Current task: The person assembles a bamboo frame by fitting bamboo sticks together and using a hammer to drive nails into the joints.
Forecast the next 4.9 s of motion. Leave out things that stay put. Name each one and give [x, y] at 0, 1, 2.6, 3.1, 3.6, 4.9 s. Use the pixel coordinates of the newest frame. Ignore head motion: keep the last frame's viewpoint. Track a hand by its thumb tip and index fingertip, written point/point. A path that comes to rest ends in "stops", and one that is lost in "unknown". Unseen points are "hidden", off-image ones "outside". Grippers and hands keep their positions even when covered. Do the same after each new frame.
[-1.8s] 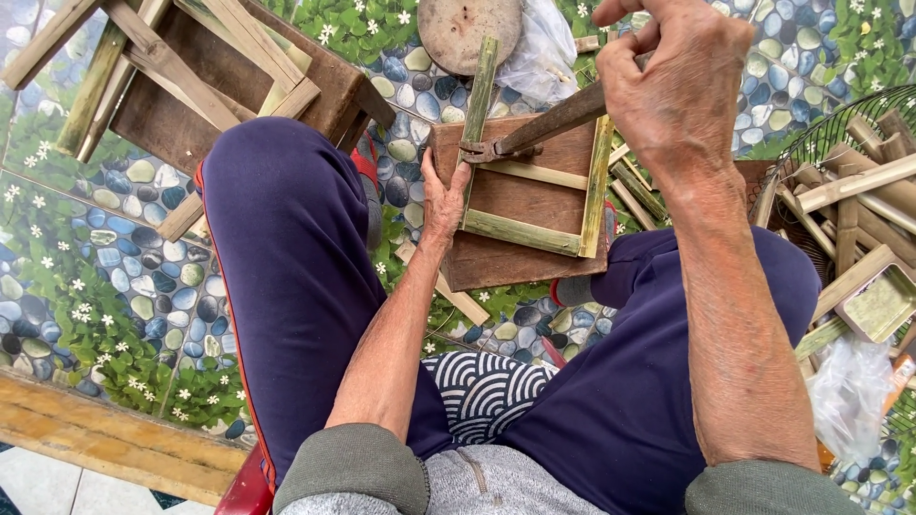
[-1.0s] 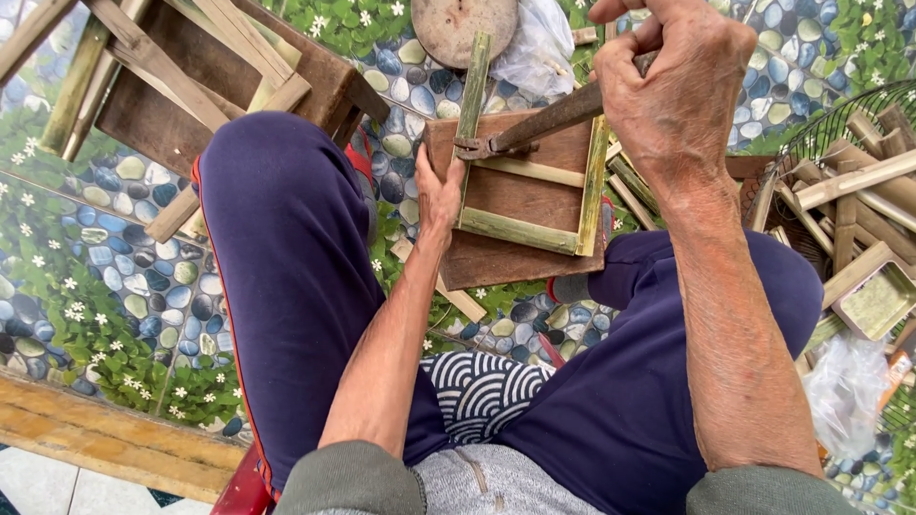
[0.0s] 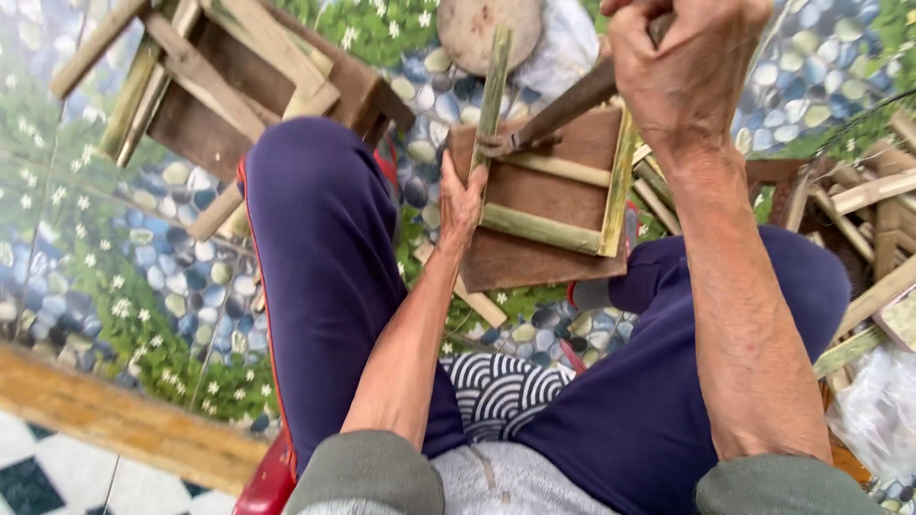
claw hammer with wooden handle: [564, 109] [569, 109] hidden hidden [472, 124] hidden

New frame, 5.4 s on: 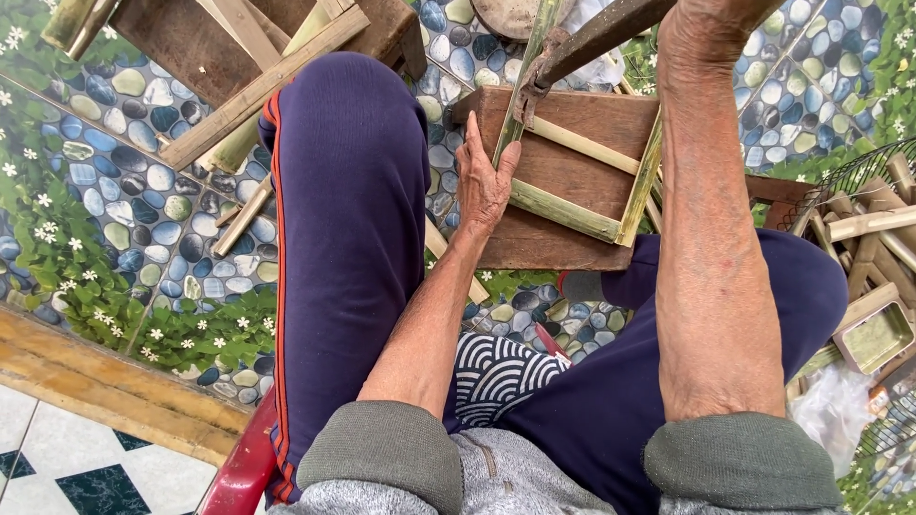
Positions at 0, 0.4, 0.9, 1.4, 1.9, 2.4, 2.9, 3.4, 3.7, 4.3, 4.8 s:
claw hammer with wooden handle: hidden hidden [763, 139] [846, 152] [857, 160] [855, 161] [853, 161] outside outside outside [829, 194]
small bent nail: hidden hidden hidden hidden [663, 167] hidden hidden hidden [766, 120] [747, 51] [701, 2]
left hand: [516, 142]/[469, 108] [513, 147]/[470, 114] [511, 129]/[475, 98] [620, 167]/[623, 158] [650, 161]/[650, 157] [692, 161]/[688, 158] [725, 126]/[724, 115] [754, 136]/[751, 118] [758, 128]/[739, 126] [749, 59]/[731, 54] [702, 15]/[681, 15]

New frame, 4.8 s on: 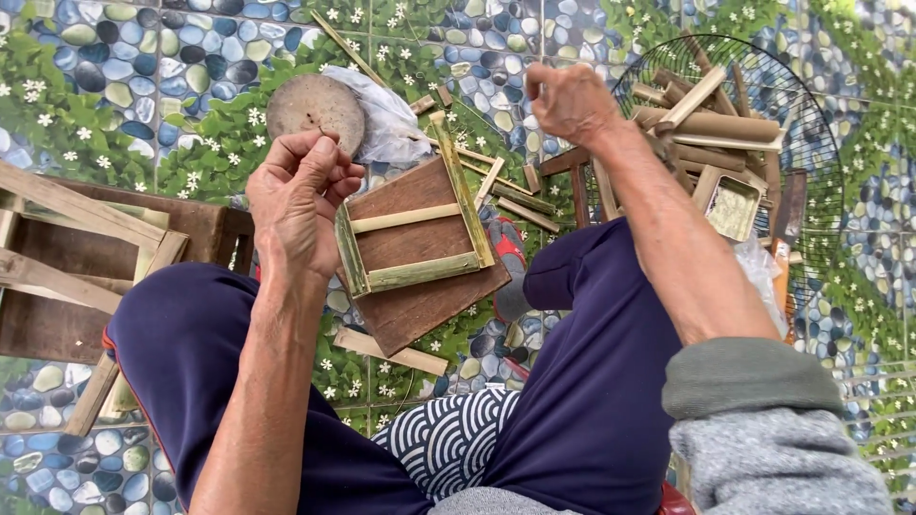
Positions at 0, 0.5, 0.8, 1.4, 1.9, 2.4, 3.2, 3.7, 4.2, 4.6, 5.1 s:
green bamboo frame: [405, 217] [405, 217] [412, 215] [408, 216] [410, 217] [410, 219] [415, 223] [414, 230] [413, 234] [421, 221] [407, 244]
small bent nail: [326, 133] [302, 127] [287, 127] [272, 133] [280, 133] [275, 133] hidden hidden hidden hidden hidden
left hand: [330, 141]/[326, 144] [306, 136]/[307, 137] [295, 136]/[296, 136] [277, 142]/[285, 146] [286, 143]/[292, 146] [280, 140]/[286, 145] [259, 130]/[273, 131] [263, 126]/[275, 136] [267, 128]/[273, 137] [273, 129]/[284, 138] [301, 141]/[293, 141]
right hand: [540, 89]/[533, 97] [447, 164]/[446, 158] [467, 201]/[467, 186] [398, 233]/[382, 211] [401, 222]/[386, 215] [414, 241]/[419, 221] [467, 236]/[484, 221] [448, 272]/[469, 254] [489, 242]/[464, 232] [473, 277]/[469, 248] [420, 319]/[422, 301]

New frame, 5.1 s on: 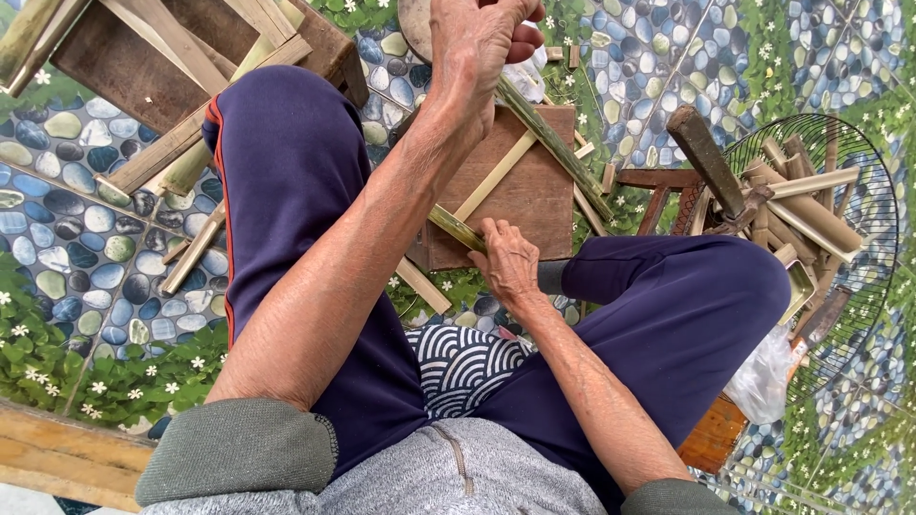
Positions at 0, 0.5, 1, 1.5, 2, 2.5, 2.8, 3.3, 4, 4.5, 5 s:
small bent nail: hidden hidden hidden hidden outside outside [579, 10] [604, 91] [613, 94] [626, 96] hidden
left hand: [532, 8]/[525, 4] outside outside/[543, 7] outside/[545, 11] outside/[553, 5] [563, 12]/[558, 11] [577, 23]/[579, 22] [586, 97]/[606, 90] [615, 91]/[609, 96] [618, 91]/[616, 101] [619, 107]/[618, 109]
right hand: [473, 253]/[485, 236] [525, 183]/[541, 163] [534, 157]/[546, 139] [534, 154]/[547, 139] [535, 154]/[547, 138] [533, 153]/[544, 138] [538, 154]/[552, 130] [613, 91]/[612, 82] [620, 85]/[622, 87] [637, 85]/[636, 84] [889, 203]/[893, 199]

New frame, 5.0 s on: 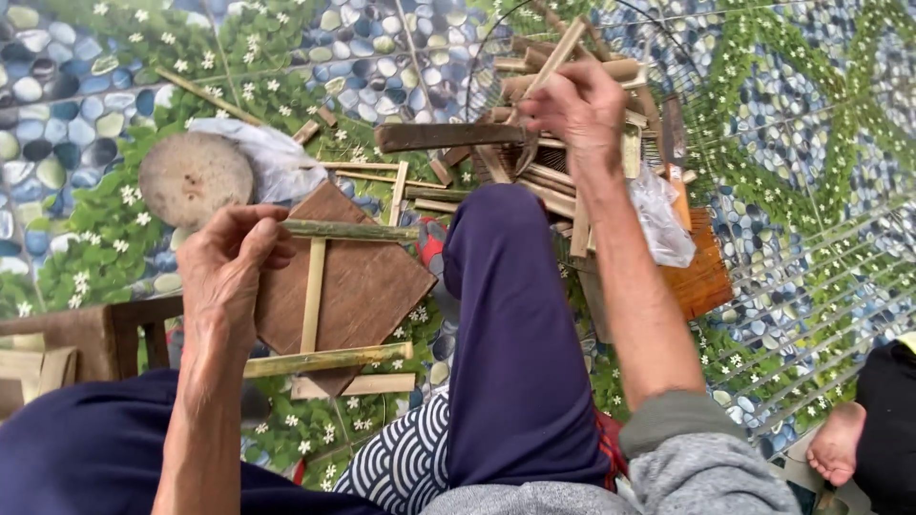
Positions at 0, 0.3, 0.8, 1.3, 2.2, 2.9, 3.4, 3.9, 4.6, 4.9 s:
claw hammer with wooden handle: [461, 136] [461, 136] [461, 136] [461, 136] [461, 136] [461, 136] [444, 136] [356, 180] [427, 92] [430, 87]
small straight nail: hidden hidden hidden hidden [297, 212] [261, 207] [246, 213] [222, 221] [281, 228] [298, 230]
left hand: [273, 221]/[282, 216] [284, 225]/[292, 222] [301, 225]/[307, 224] [299, 224]/[305, 223] [291, 218]/[287, 205] [262, 209]/[262, 215] [241, 212]/[240, 216] [220, 219]/[215, 220] [337, 278]/[335, 280] [332, 271]/[337, 274]
right hand: [548, 82]/[550, 74] [634, 147]/[635, 144] [604, 153]/[601, 140] [620, 140]/[617, 137] [312, 218]/[303, 221] [431, 120]/[412, 144] [391, 150]/[394, 148] [316, 218]/[321, 180] [391, 94]/[399, 81] [398, 90]/[402, 80]

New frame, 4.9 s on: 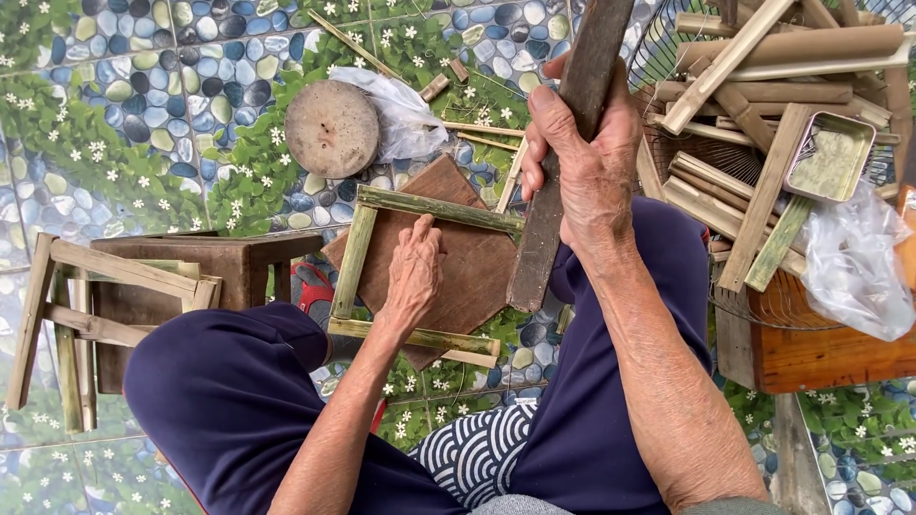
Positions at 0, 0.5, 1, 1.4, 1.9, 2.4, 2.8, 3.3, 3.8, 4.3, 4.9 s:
claw hammer with wooden handle: [582, 89] [559, 123] [519, 149] [507, 153] [493, 164] [495, 178] [485, 172] [484, 176] [481, 179] [476, 186] [473, 207]
small straight nail: [404, 212] [427, 210] [426, 206] [424, 205] [423, 208] [395, 208] [490, 240] [423, 212] stops
left hand: [432, 251]/[437, 255] [423, 211]/[422, 211] [424, 208]/[423, 208] [421, 207]/[421, 209] [420, 207]/[419, 212] [393, 208]/[394, 213] [481, 238]/[486, 240] [423, 212]/[420, 212] stops
right hand: [539, 94]/[547, 78] [518, 111]/[526, 96] [480, 130]/[487, 119] [469, 136]/[478, 125] [459, 151]/[467, 140] [459, 149]/[466, 149] [455, 154]/[460, 144] [451, 156]/[460, 147] [449, 161]/[455, 149] [446, 168]/[451, 154] [450, 206]/[464, 194]

